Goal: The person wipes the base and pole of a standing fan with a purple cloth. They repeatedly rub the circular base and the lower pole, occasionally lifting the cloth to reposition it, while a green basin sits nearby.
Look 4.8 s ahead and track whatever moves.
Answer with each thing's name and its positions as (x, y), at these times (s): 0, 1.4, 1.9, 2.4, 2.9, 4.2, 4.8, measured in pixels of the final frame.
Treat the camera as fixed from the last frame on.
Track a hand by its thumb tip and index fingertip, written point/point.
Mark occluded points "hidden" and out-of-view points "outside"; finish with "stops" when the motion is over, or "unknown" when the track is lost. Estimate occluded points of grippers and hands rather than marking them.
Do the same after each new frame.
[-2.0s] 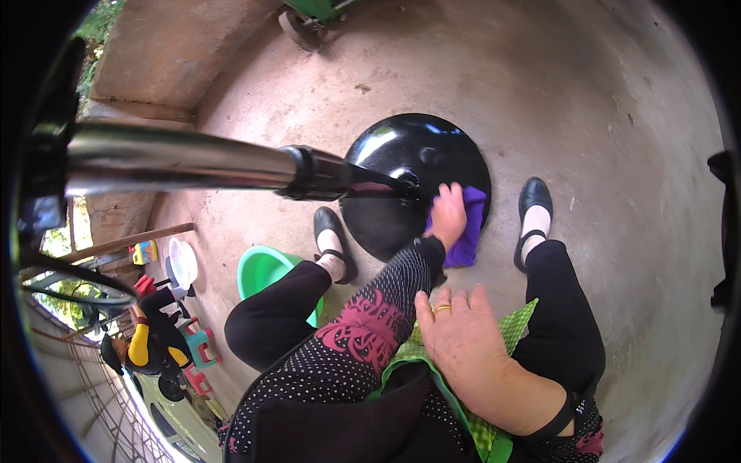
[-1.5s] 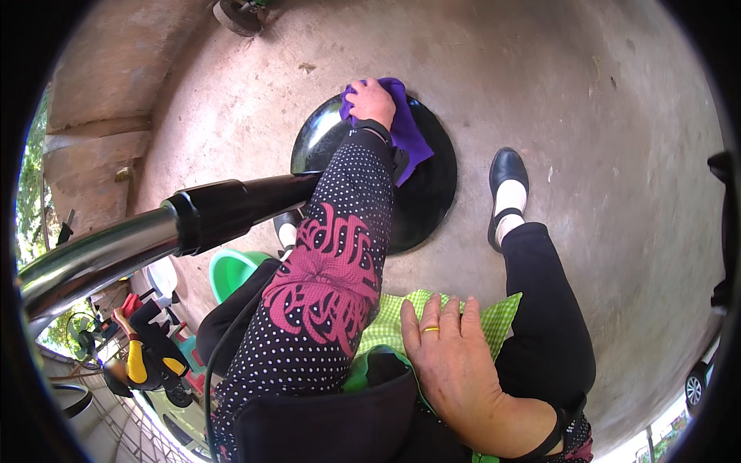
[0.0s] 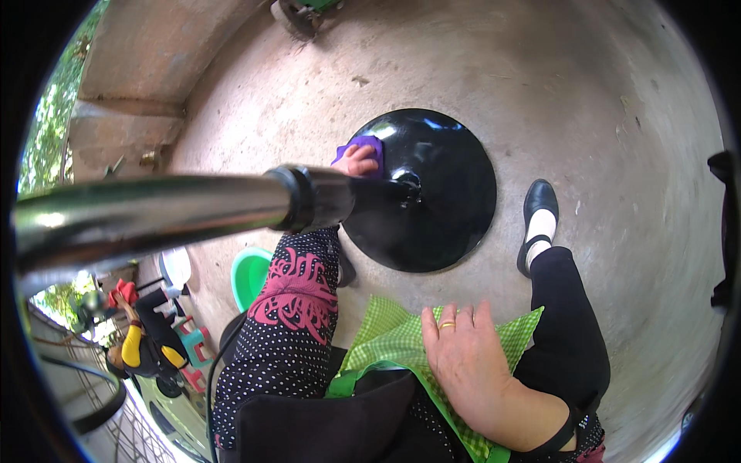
purple cloth: (364, 154) (458, 236) (432, 139) (428, 241) (428, 244) (397, 178) (380, 165)
left hand: (368, 174)/(381, 162) (454, 241)/(454, 218) (450, 147)/(442, 129) (436, 239)/(441, 230) (439, 255)/(450, 221) (403, 195)/(384, 151) (401, 206)/(378, 140)
right hand: (447, 348)/(434, 309) (451, 345)/(435, 310) (464, 344)/(448, 307) (469, 295)/(465, 261) (470, 251)/(499, 184) (375, 222)/(368, 93) (400, 212)/(393, 99)

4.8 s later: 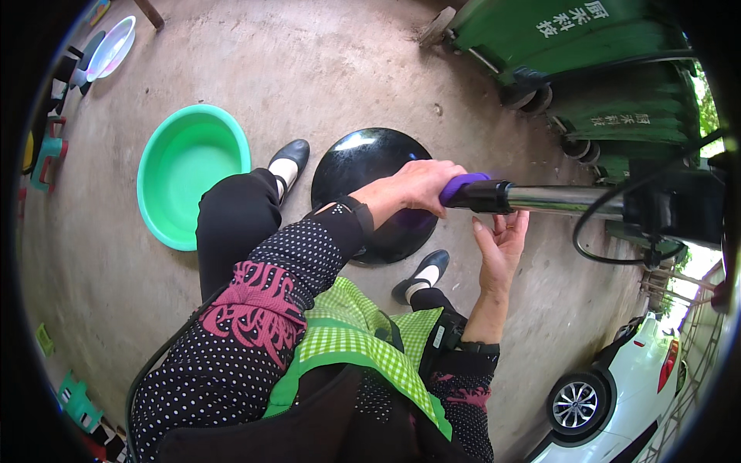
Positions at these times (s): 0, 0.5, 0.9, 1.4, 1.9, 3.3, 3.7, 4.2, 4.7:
purple cloth: (456, 188) (394, 198) (437, 189) (408, 199) (374, 213) (417, 195) (391, 199) (417, 171) (428, 240)
left hand: (444, 214)/(468, 178) (402, 217)/(396, 180) (434, 207)/(454, 159) (400, 211)/(426, 183) (372, 227)/(377, 187) (422, 208)/(440, 182) (389, 212)/(399, 183) (409, 203)/(421, 174) (432, 244)/(433, 211)
right hand: (477, 224)/(517, 191) (482, 223)/(514, 193) (479, 225)/(517, 194) (476, 225)/(516, 194) (472, 226)/(514, 193) (469, 222)/(512, 195) (468, 221)/(505, 194) (446, 228)/(472, 202) (412, 261)/(427, 211)

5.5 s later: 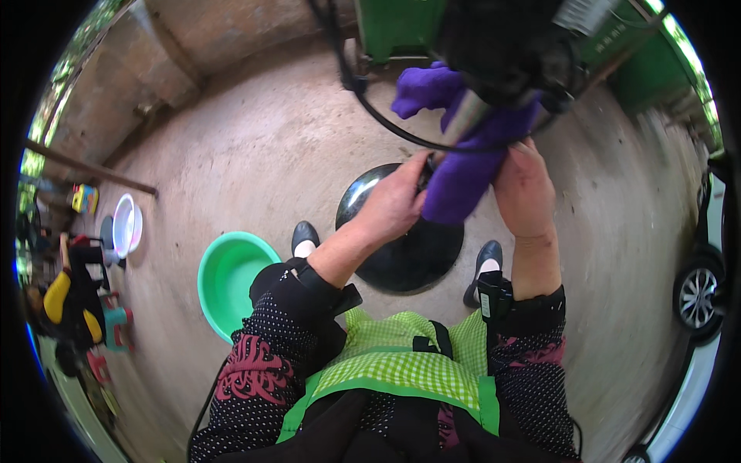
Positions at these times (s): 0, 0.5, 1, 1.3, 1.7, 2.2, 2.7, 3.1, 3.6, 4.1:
purple cloth: (469, 150) (453, 159) (426, 223) (426, 213) (453, 164) (410, 222) (415, 264) (441, 266) (428, 276) (429, 290)
left hand: (431, 194)/(427, 155) (417, 197)/(424, 160) (431, 198)/(423, 155) (437, 193)/(429, 160) (434, 190)/(424, 156) (433, 190)/(423, 166) (410, 217)/(394, 185) (429, 276)/(432, 249) (418, 296)/(418, 289) (423, 308)/(434, 293)
right hand: (509, 145)/(489, 111) (477, 160)/(450, 133) (438, 192)/(426, 185) (424, 217)/(421, 197) (422, 198)/(433, 152) (403, 239)/(410, 213) (411, 275)/(404, 266) (443, 285)/(432, 269) (447, 287)/(441, 280) (449, 298)/(438, 288)

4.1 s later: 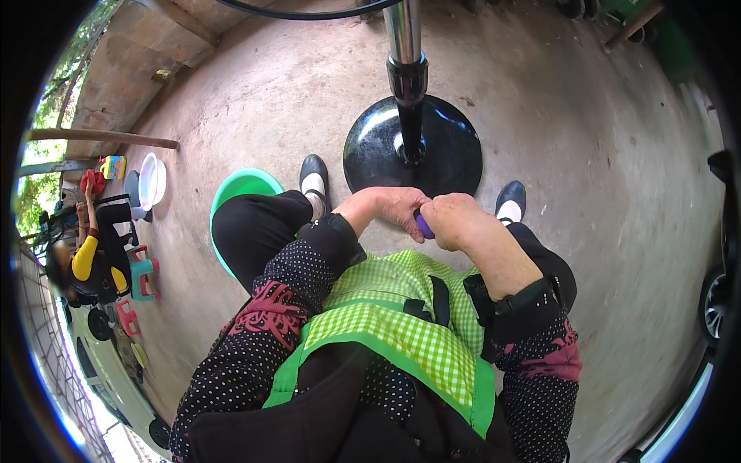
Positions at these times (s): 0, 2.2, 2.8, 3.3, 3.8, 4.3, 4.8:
purple cloth: (425, 223) (368, 175) (441, 172) (426, 121) (444, 149) (418, 196) (381, 174)
left hand: (417, 244)/(434, 229) (389, 164)/(384, 148) (450, 169)/(447, 146) (437, 110)/(427, 101) (457, 157)/(471, 150) (418, 224)/(429, 226) (373, 191)/(381, 195)
right hand: (446, 234)/(436, 222) (426, 253)/(426, 230) (433, 257)/(434, 231) (448, 261)/(451, 232) (442, 262)/(445, 236) (438, 253)/(430, 230) (425, 241)/(421, 222)

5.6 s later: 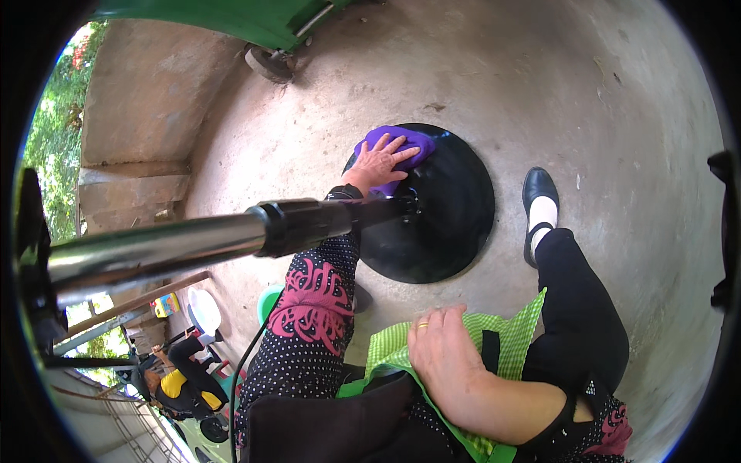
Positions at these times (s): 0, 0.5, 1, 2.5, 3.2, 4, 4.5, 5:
purple cloth: (396, 153) (371, 168) (402, 245) (417, 240) (405, 240) (387, 162) (373, 167) (420, 241)
left hand: (404, 177)/(418, 147) (379, 176)/(361, 158) (415, 243)/(380, 236) (393, 242)/(392, 232) (414, 248)/(391, 228) (373, 168)/(397, 150) (363, 170)/(370, 148) (416, 238)/(411, 229)
right hand: (437, 353)/(428, 318) (440, 349)/(437, 319) (447, 335)/(439, 313) (463, 274)/(453, 249) (449, 281)/(434, 255) (439, 350)/(428, 314) (441, 345)/(435, 313) (444, 302)/(436, 286)

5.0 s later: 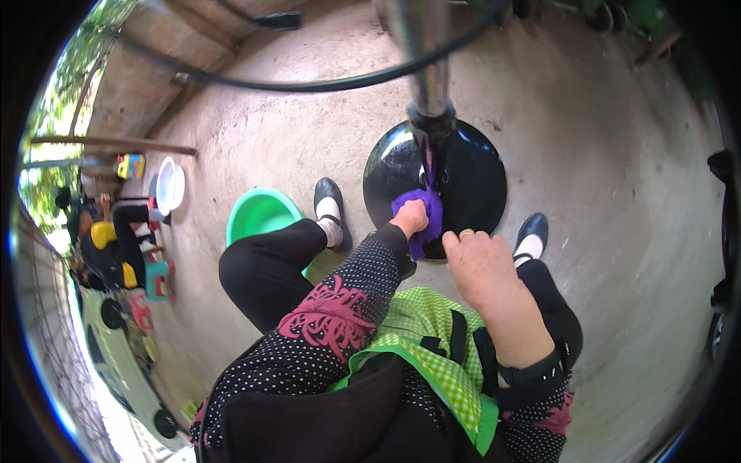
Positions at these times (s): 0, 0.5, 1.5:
purple cloth: (421, 218) (383, 146) (430, 76)
left hand: (421, 213)/(418, 205) (371, 144)/(380, 112) (456, 101)/(424, 41)
right hand: (453, 261)/(456, 245) (471, 202)/(488, 140) (431, 156)/(459, 72)

